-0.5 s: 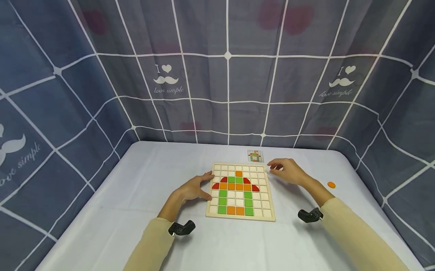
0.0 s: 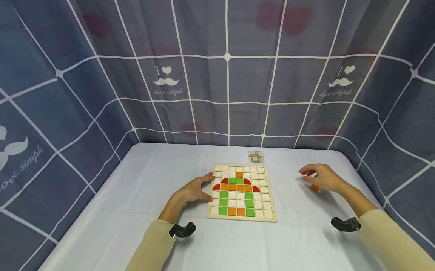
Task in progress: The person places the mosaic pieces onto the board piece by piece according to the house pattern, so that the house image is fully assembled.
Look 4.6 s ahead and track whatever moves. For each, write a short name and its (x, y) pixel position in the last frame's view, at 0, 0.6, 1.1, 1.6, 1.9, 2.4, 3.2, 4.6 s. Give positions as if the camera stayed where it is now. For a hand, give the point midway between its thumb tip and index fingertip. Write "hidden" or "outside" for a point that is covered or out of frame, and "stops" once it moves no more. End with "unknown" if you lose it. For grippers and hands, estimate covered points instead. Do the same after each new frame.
orange round mosaic piece: (315, 187) (314, 185) (306, 181) (286, 175) (273, 174) (250, 170) (239, 169) (240, 169)
right hand: (301, 178) (314, 189) (304, 183) (285, 177) (272, 175) (249, 170) (237, 169) (287, 167)

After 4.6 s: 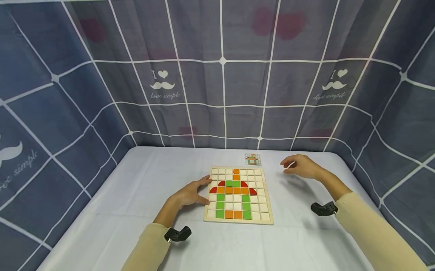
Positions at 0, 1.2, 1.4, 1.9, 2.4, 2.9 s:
orange round mosaic piece: hidden (326, 184) (321, 182) (288, 174) (262, 172) (246, 170)
right hand: (283, 169) (328, 187) (322, 185) (287, 173) (262, 172) (246, 170)

